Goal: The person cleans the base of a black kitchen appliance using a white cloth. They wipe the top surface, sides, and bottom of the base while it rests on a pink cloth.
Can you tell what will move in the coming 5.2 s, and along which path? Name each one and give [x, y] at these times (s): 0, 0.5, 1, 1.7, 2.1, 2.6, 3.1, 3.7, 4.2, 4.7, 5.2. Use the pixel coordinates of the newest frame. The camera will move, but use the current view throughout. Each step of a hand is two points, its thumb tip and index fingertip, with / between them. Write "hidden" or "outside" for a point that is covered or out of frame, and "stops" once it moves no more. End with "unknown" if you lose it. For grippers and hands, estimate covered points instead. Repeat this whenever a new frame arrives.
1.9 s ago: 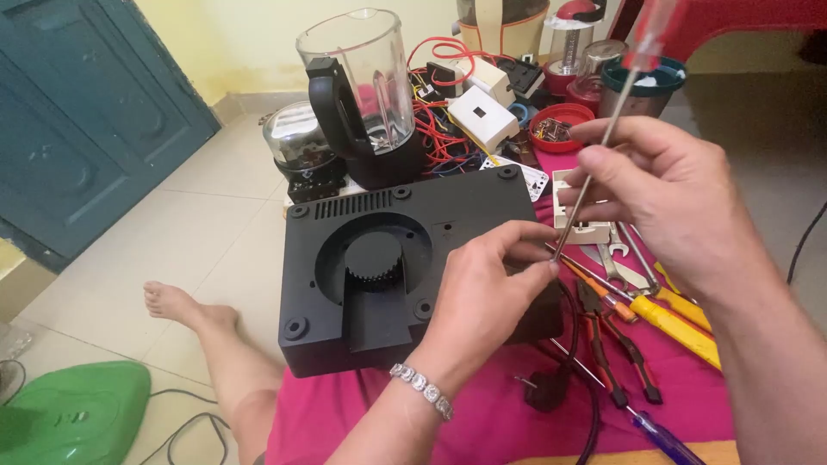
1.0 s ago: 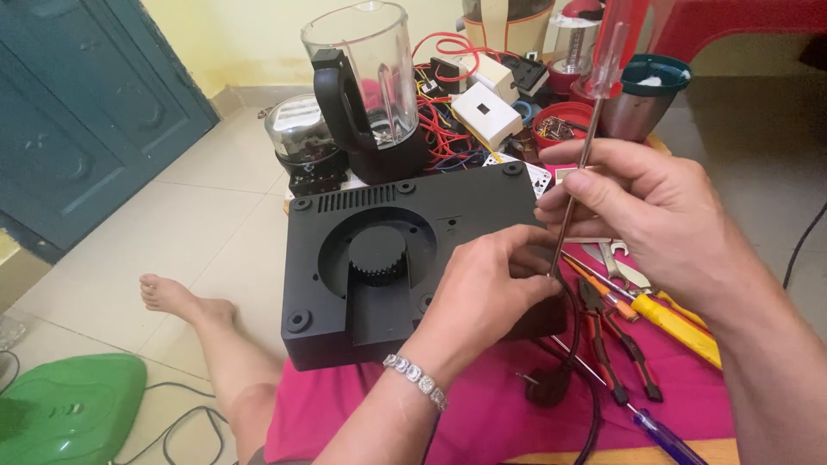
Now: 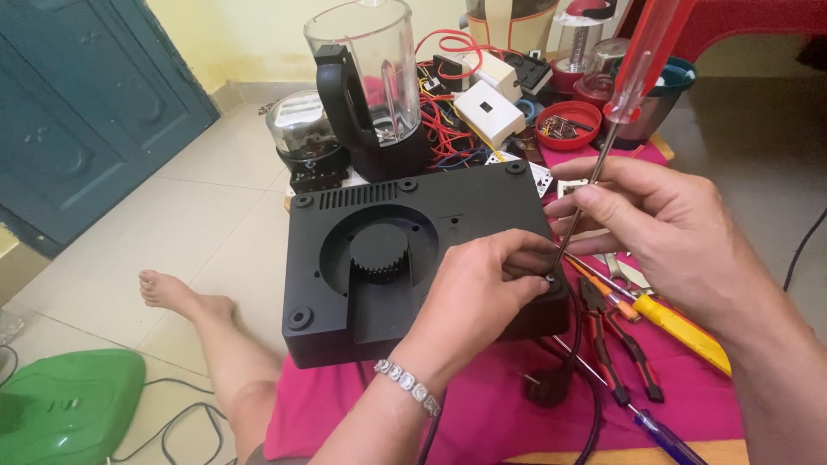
red-handled screwdriver: [612, 129] [598, 141] [592, 143] [578, 140] [560, 143] [575, 144] [596, 144] [590, 147] [572, 146] [579, 135] [571, 133]
left hand: [534, 289]/[551, 254] [534, 289]/[549, 254] [541, 292]/[554, 261] [549, 270]/[555, 258] [549, 272]/[552, 263] [564, 274]/[545, 272] [564, 270]/[538, 283] [559, 268]/[548, 265] [559, 267]/[556, 259] [561, 270]/[565, 253] [570, 269]/[561, 258]
right hand: [586, 194]/[554, 172] [573, 213]/[541, 199] [568, 215]/[551, 203] [565, 227]/[546, 220] [568, 240]/[548, 232] [553, 247]/[562, 249] [562, 246]/[563, 247] [560, 242]/[568, 247] [567, 227]/[557, 221] [581, 150]/[608, 139] [570, 166]/[574, 137]

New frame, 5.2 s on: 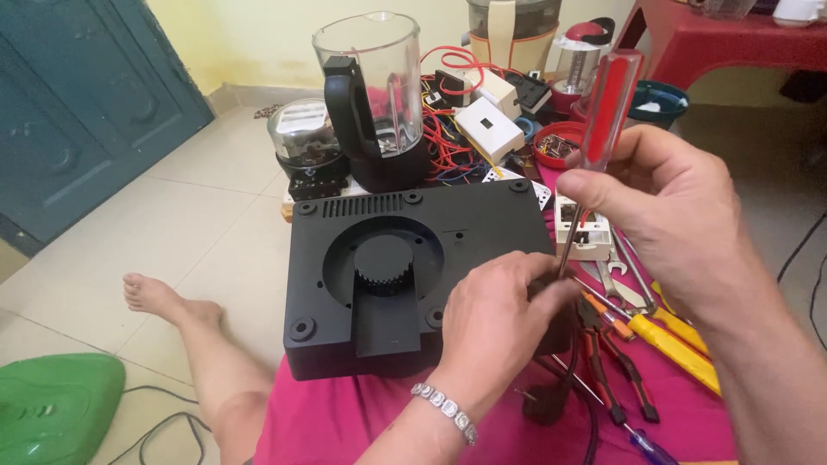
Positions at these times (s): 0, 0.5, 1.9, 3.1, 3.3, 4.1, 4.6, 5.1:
red-handled screwdriver: [592, 165] [579, 175] [611, 179] [594, 274] [600, 357] stops
small silver screw: hidden hidden hidden hidden hidden hidden [512, 244] [578, 245]
left hand: [571, 290]/[561, 279] [557, 295]/[569, 278] [563, 303]/[559, 289] [548, 333]/[545, 310] [540, 328]/[543, 308] [536, 329]/[540, 315] [511, 264]/[502, 241] [462, 268]/[462, 239]
right hand: [573, 190]/[577, 161] [569, 189]/[579, 163] [579, 183]/[554, 155] [592, 287]/[604, 275] [555, 315]/[548, 298] [559, 310]/[549, 289] [534, 246]/[516, 238] [587, 254]/[584, 244]

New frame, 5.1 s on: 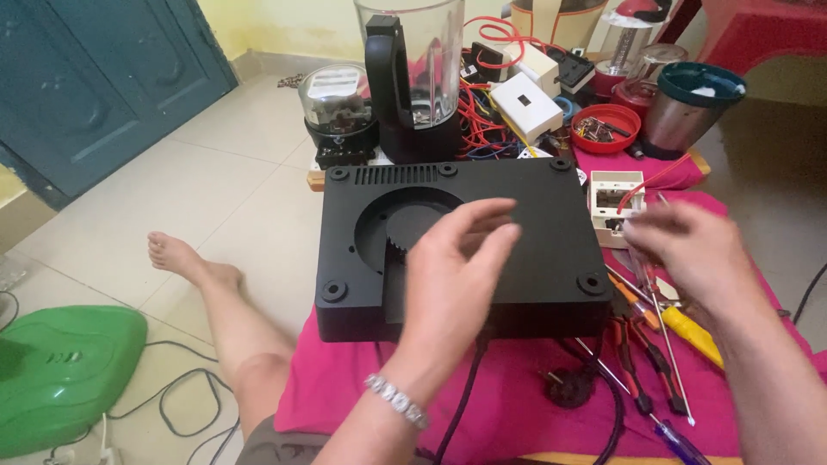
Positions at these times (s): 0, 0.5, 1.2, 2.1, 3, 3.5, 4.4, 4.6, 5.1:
black blender base: [459, 248] [458, 247] [449, 226] [542, 190] [434, 191] [404, 193] [378, 263] [391, 272] [468, 315]
left hand: [511, 237]/[511, 208] [315, 231]/[296, 226] [310, 226]/[332, 226] [673, 244]/[567, 129] [390, 176]/[337, 125] [313, 158]/[272, 127] [233, 290]/[239, 300] [241, 284]/[247, 297] [324, 229]/[338, 234]
right hand: [636, 235]/[632, 224] [606, 258]/[612, 259] [622, 195]/[569, 200] [638, 160]/[616, 144] [531, 345]/[503, 374] [496, 306]/[486, 284] [528, 308]/[545, 275] [543, 270]/[554, 252] [575, 265]/[546, 287]

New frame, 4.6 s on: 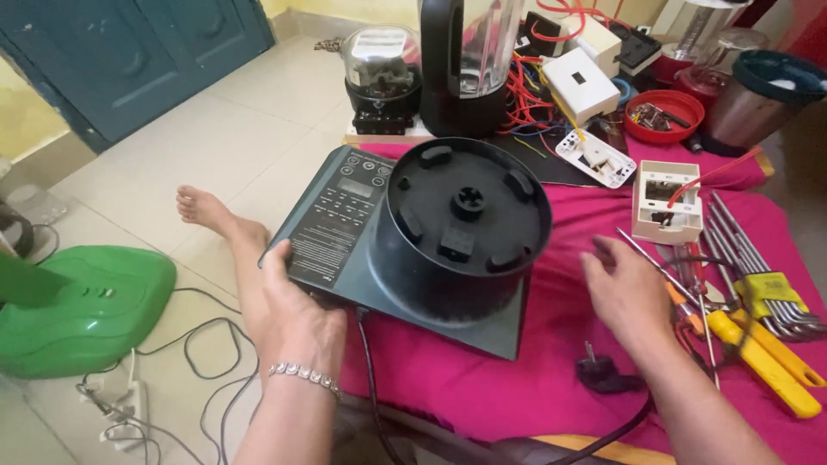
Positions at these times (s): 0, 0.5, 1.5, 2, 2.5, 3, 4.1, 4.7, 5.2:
black blender base: [424, 245] [507, 295] [506, 238] [464, 192] [481, 218] [468, 181] [482, 231] [510, 242] [515, 226]
black power cord with plug: [602, 373] [602, 373] [602, 373] [532, 355] [469, 404] [472, 379] stops
purple-handled screwdriver: [685, 415] [685, 415] [685, 415] [685, 415] [685, 415] [637, 343] [681, 406] stops
left hand: [279, 239]/[281, 253] [364, 192]/[377, 199] [424, 258]/[434, 256] [364, 219]/[392, 223] [382, 235]/[415, 244] [374, 205]/[398, 219] [369, 231]/[382, 244] [378, 219]/[386, 245] [353, 233]/[386, 247]
right hand: [583, 260]/[595, 244] [621, 258]/[584, 278] [542, 286]/[516, 282] [513, 368]/[504, 343] [427, 377]/[432, 385] [613, 323]/[629, 322] [622, 248]/[607, 246] [632, 239]/[609, 266] [626, 227]/[611, 257]

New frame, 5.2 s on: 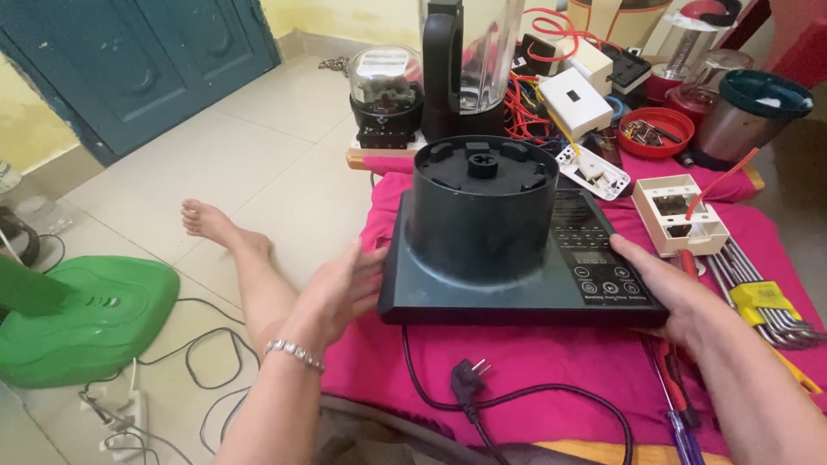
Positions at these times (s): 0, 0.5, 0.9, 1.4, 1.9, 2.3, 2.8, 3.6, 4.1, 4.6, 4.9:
black blender base: [510, 239] [514, 235] [503, 243] [507, 242] [509, 244] [505, 246] [502, 244] [495, 252] [498, 260] stops
black power cord with plug: [468, 380] [446, 361] [367, 324] [387, 332] [369, 331] [316, 254] [349, 238] [392, 178] [382, 148] [431, 161] [456, 167]
left hand: [357, 239]/[387, 255] [364, 290]/[369, 309] [320, 220]/[330, 221] [379, 332]/[362, 323] [345, 360]/[331, 360] [291, 259]/[304, 280] [351, 221]/[358, 229] [383, 190]/[391, 205] [376, 204]/[381, 191] [400, 204]/[403, 189] [416, 206]/[422, 186]
right hand: [615, 240]/[602, 269] [616, 237]/[604, 272] [612, 248]/[596, 277] [616, 242]/[602, 275] [613, 242]/[599, 277] [609, 251]/[594, 282] [613, 240]/[624, 293] [590, 251]/[626, 295] [597, 262]/[611, 289] [593, 265]/[605, 287] [593, 267]/[606, 289]

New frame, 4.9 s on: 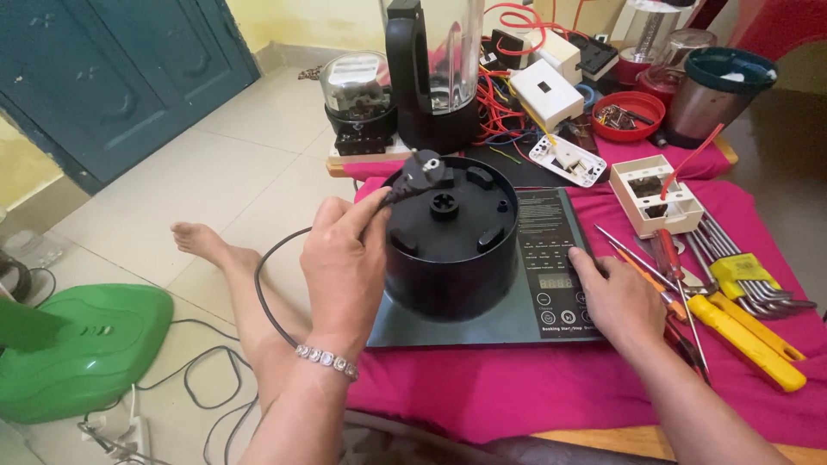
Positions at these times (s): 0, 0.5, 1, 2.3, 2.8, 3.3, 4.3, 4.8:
black power cord with plug: [420, 173] [473, 148] [517, 180] [536, 186] [536, 198] [508, 161] [305, 174] [353, 341]
left hand: [387, 214]/[391, 194] [460, 196]/[455, 171] [495, 202]/[483, 181] [505, 211]/[491, 194] [510, 219]/[496, 192] [483, 193]/[494, 210] [316, 206]/[310, 188] [384, 196]/[379, 194]

